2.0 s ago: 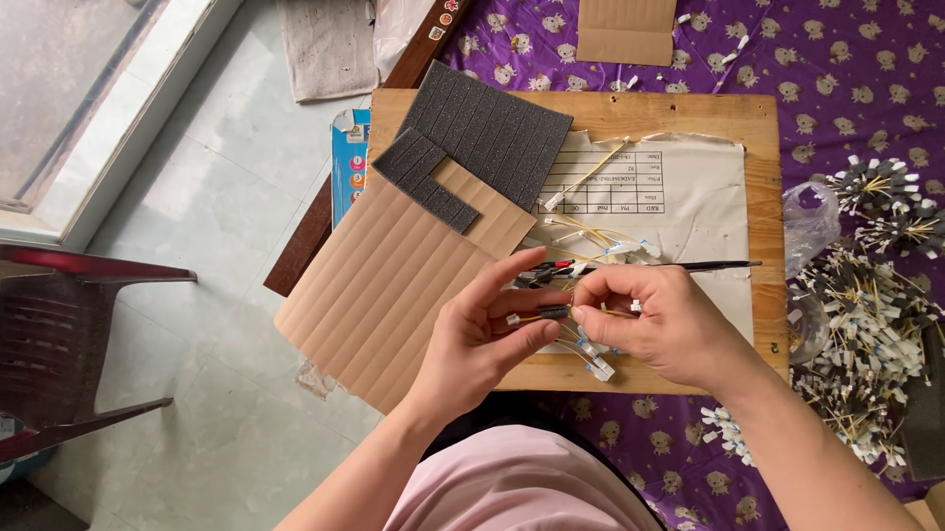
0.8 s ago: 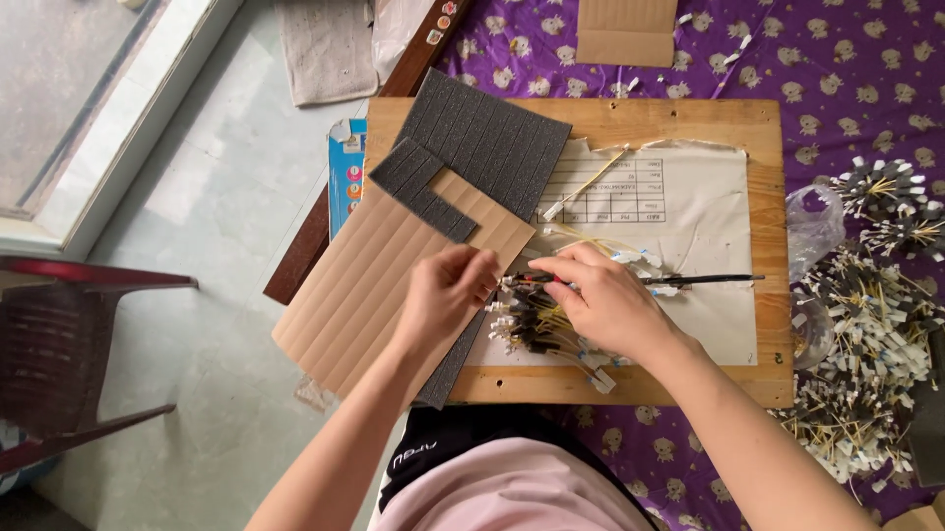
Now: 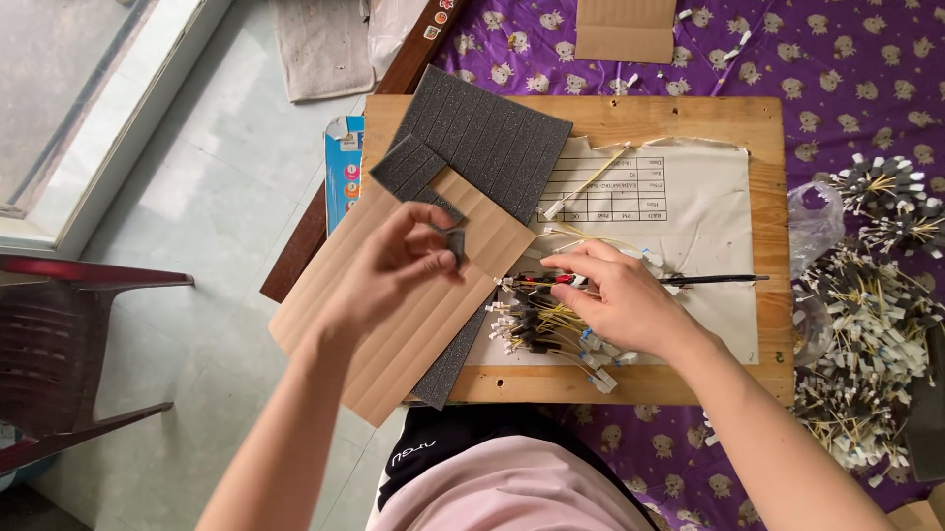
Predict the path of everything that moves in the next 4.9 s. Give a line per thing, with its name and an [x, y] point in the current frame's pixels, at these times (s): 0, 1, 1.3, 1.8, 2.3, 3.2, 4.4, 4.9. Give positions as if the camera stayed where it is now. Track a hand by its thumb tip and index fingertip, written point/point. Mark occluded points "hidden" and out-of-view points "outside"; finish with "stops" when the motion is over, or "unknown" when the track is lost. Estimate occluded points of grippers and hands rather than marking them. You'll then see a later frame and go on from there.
yellow wire with white connectors: [555, 280] [555, 280] [559, 282] [541, 286] [549, 315] [547, 289] [550, 314] [542, 301]
small dark gray foam pad: [456, 245] [539, 297] [556, 297] [546, 318] [481, 352] [439, 343] [532, 320] [527, 308]
left hand: [455, 260]/[456, 220] [541, 308]/[482, 232] [558, 305]/[496, 231] [556, 336]/[526, 309] [504, 362]/[501, 377] [481, 353]/[480, 371] [542, 337]/[526, 357] [533, 320]/[528, 342]
right hand: [556, 288]/[543, 263] [558, 289]/[544, 266] [554, 290]/[542, 263] [547, 297]/[552, 247] [556, 325]/[548, 298] [551, 300]/[535, 291] [561, 328]/[547, 314] [552, 309]/[538, 295]

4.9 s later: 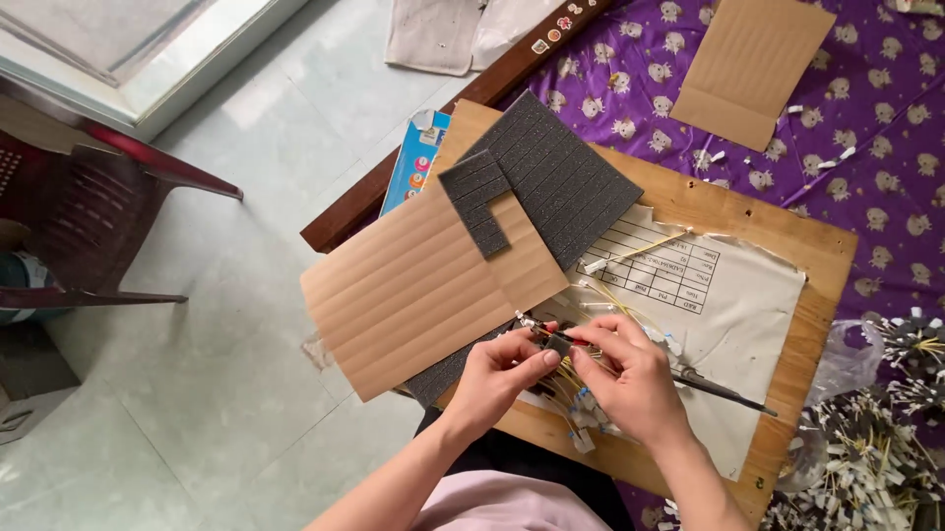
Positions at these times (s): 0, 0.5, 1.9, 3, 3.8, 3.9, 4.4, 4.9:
yellow wire with white connectors: [569, 339] [569, 336] [569, 378] [564, 364] [543, 377] hidden hidden hidden
yellow wire with white connectors: [639, 251] [639, 251] [639, 251] [639, 251] [639, 251] [639, 251] [645, 267] [653, 267]
left hand: [555, 355]/[543, 372] [558, 353]/[542, 382] [512, 327]/[571, 354] [538, 360]/[537, 291] [559, 384]/[565, 357] [560, 386]/[571, 376] [494, 217]/[496, 217] [484, 199]/[494, 173]
right hand: [575, 350]/[566, 333] [577, 348]/[565, 331] [578, 384]/[578, 389] [575, 372]/[572, 369] [606, 342]/[601, 357] [646, 291]/[633, 297] [658, 262]/[651, 254] [661, 254]/[671, 246]

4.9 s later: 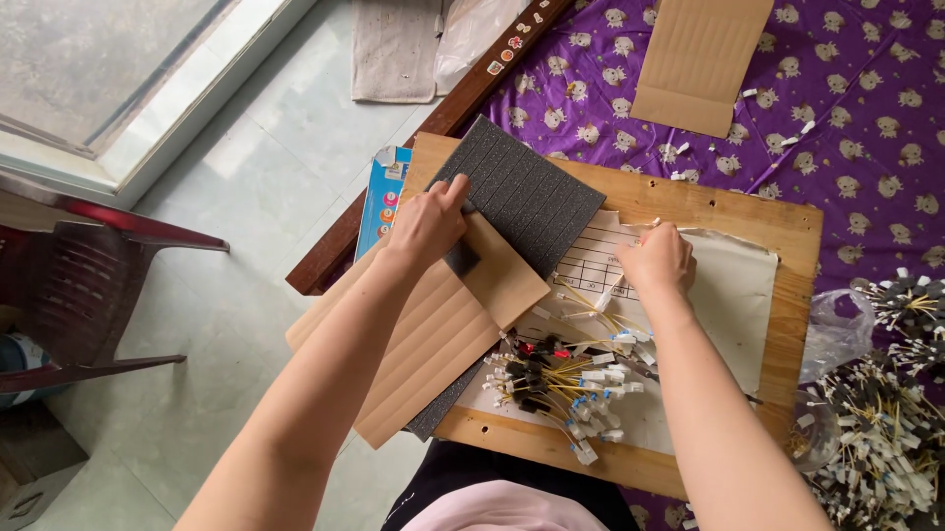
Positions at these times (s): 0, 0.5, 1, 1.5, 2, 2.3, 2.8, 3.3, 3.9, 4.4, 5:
yellow wire with white connectors: [626, 267] [628, 270] [631, 266] [631, 275] [666, 262] [548, 355] [553, 355] [555, 359] [549, 378] [536, 403] [546, 414]
small dark gray foam pad: hidden [454, 201] [427, 207] [431, 287] [438, 323] [458, 351] [528, 372] [541, 365] [533, 378] [525, 402] [537, 413]
left hand: [453, 220]/[458, 194] [444, 212]/[457, 190] [419, 215]/[433, 210] [423, 291]/[428, 251] [430, 338]/[440, 308] [451, 359]/[452, 346] [526, 382]/[508, 346] [538, 368]/[507, 339] [492, 372]/[541, 399] [526, 414]/[525, 353] [534, 431]/[532, 369]
right hand: [634, 252]/[644, 243] [644, 259]/[638, 251] [636, 255]/[640, 252] [639, 256]/[646, 248] [647, 272]/[629, 259] [554, 362]/[542, 343] [557, 365]/[544, 320] [560, 366]/[549, 324] [556, 380]/[553, 384] [546, 405]/[547, 412] [558, 410]/[563, 425]

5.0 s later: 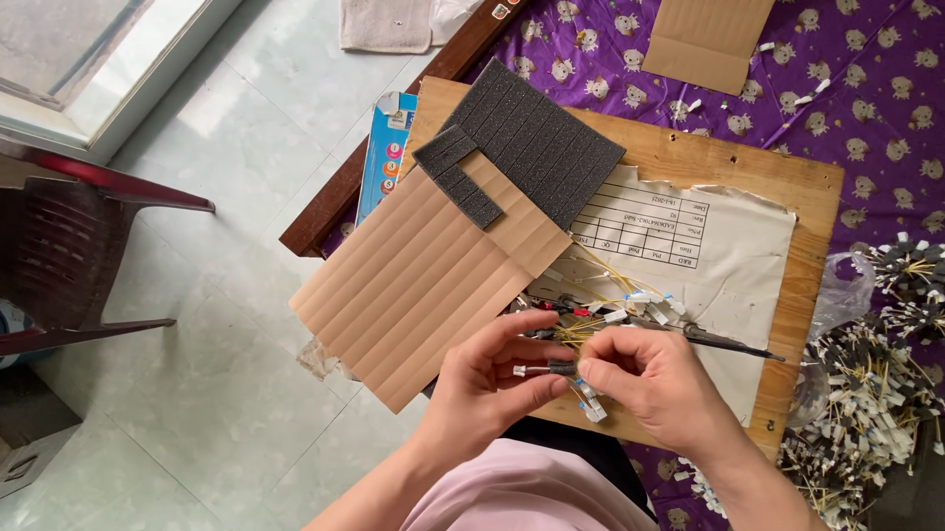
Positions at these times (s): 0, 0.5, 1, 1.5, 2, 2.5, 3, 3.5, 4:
yellow wire with white connectors: [573, 369] [532, 358] hidden hidden hidden hidden hidden hidden hidden
yellow wire with white connectors: hidden [605, 268] [637, 235] [653, 225] [573, 309] [572, 312] [573, 315] [575, 316] [587, 344]
yellow wire with white connectors: hidden hidden [637, 225] [653, 211] [577, 293] [586, 293] [585, 296] [584, 298] [609, 298]
yellow wire with white connectors: hidden hidden [640, 247] [668, 215] [592, 297] [595, 302] [595, 306] [595, 311] [624, 315]
small dark gray foam pad: [484, 214] [484, 214] [484, 219] [463, 251] [476, 273] [542, 338] [560, 323] [558, 321] [578, 348]
left hand: [563, 385]/[559, 323] [540, 354]/[543, 344] [472, 242]/[490, 216] [481, 282]/[457, 258] [476, 282]/[469, 237] [534, 348]/[522, 338] [564, 343]/[543, 340] [567, 327]/[548, 336] [559, 325]/[583, 324]
right hand: [580, 365]/[585, 380] [603, 275]/[620, 269] [631, 246]/[620, 238] [649, 232]/[645, 228] [569, 317]/[567, 309] [575, 321]/[578, 308] [578, 322]/[582, 320] [583, 323]/[583, 319] [590, 332]/[595, 326]

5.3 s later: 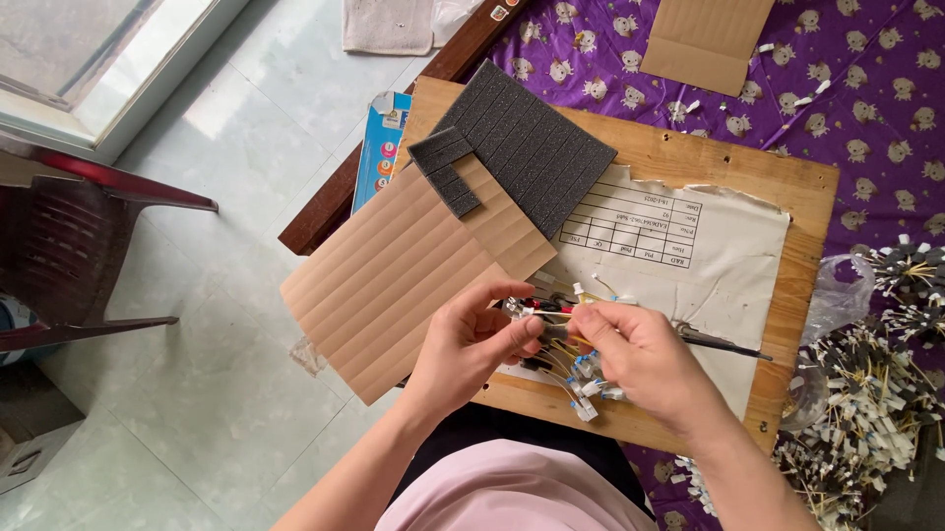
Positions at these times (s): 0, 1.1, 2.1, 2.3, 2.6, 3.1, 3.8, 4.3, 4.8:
yellow wire with white connectors: [558, 316] hidden hidden hidden hidden hidden [585, 405] stops
yellow wire with white connectors: [594, 313] [558, 316] [575, 332] [569, 328] [562, 312] [560, 312] [566, 325] [563, 339] [564, 341]
yellow wire with white connectors: [600, 319] [569, 325] [589, 344] [586, 343] [593, 331] [591, 332] [608, 340] stops
small dark gray foam pad: [464, 204] [464, 204] [455, 247] [505, 249] [546, 326] [544, 320] [550, 320] [550, 338] [552, 337]
left hand: [543, 324]/[533, 292] [530, 349]/[528, 344] [465, 272]/[447, 249] [497, 264]/[482, 237] [538, 335]/[526, 329] [540, 332]/[526, 335] [528, 315]/[559, 340] [556, 349]/[546, 313] [537, 347]/[548, 286]
right hand: [578, 308]/[570, 345] [553, 321]/[579, 350] [568, 330]/[576, 334] [567, 331]/[573, 327] [569, 322]/[567, 311] [568, 320]/[566, 311] [579, 333]/[582, 334] [574, 344]/[579, 353] [573, 351]/[579, 355]

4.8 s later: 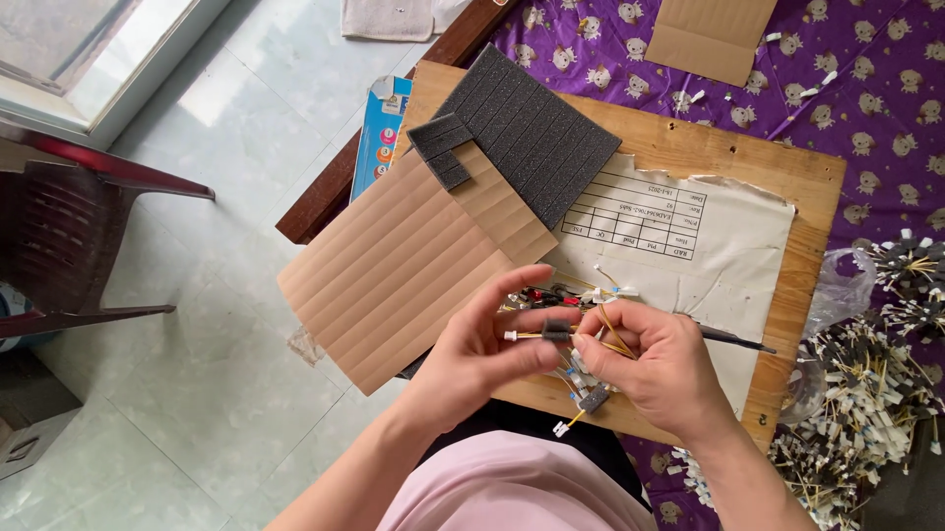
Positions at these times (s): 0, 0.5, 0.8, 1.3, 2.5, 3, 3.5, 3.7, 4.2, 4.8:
yellow wire with white connectors: [592, 400] [579, 360] [554, 358] hidden hidden hidden hidden hidden hidden hidden
yellow wire with white connectors: [569, 335] [545, 346] hidden hidden hidden hidden hidden hidden hidden hidden
yellow wire with white connectors: [614, 333] [597, 318] [565, 308] [553, 299] [561, 306] [566, 306] [564, 307] [563, 307] [557, 309] [570, 347]
small dark gray foam pad: [592, 400] [579, 360] [554, 358] hidden hidden hidden hidden hidden hidden hidden
small dark gray foam pad: [453, 176] [453, 176] [453, 176] [453, 176] [478, 265] [549, 314] [548, 309] [545, 310] [544, 311] [550, 338]
left hand: [542, 341]/[552, 278] [536, 357]/[549, 343] [539, 372]/[545, 369] [468, 276]/[480, 257] [469, 275]/[452, 229] [544, 328]/[528, 328] [545, 318]/[528, 322] [545, 311]/[524, 325] [544, 305]/[548, 314] [539, 360]/[512, 373]
right hand: [577, 345]/[583, 348] [577, 330]/[564, 338] [559, 315]/[569, 325] [559, 302]/[566, 331] [564, 309]/[592, 354] [571, 313]/[592, 333] [566, 315]/[588, 334] [566, 320]/[576, 296] [571, 317]/[567, 319] [582, 338]/[583, 350]

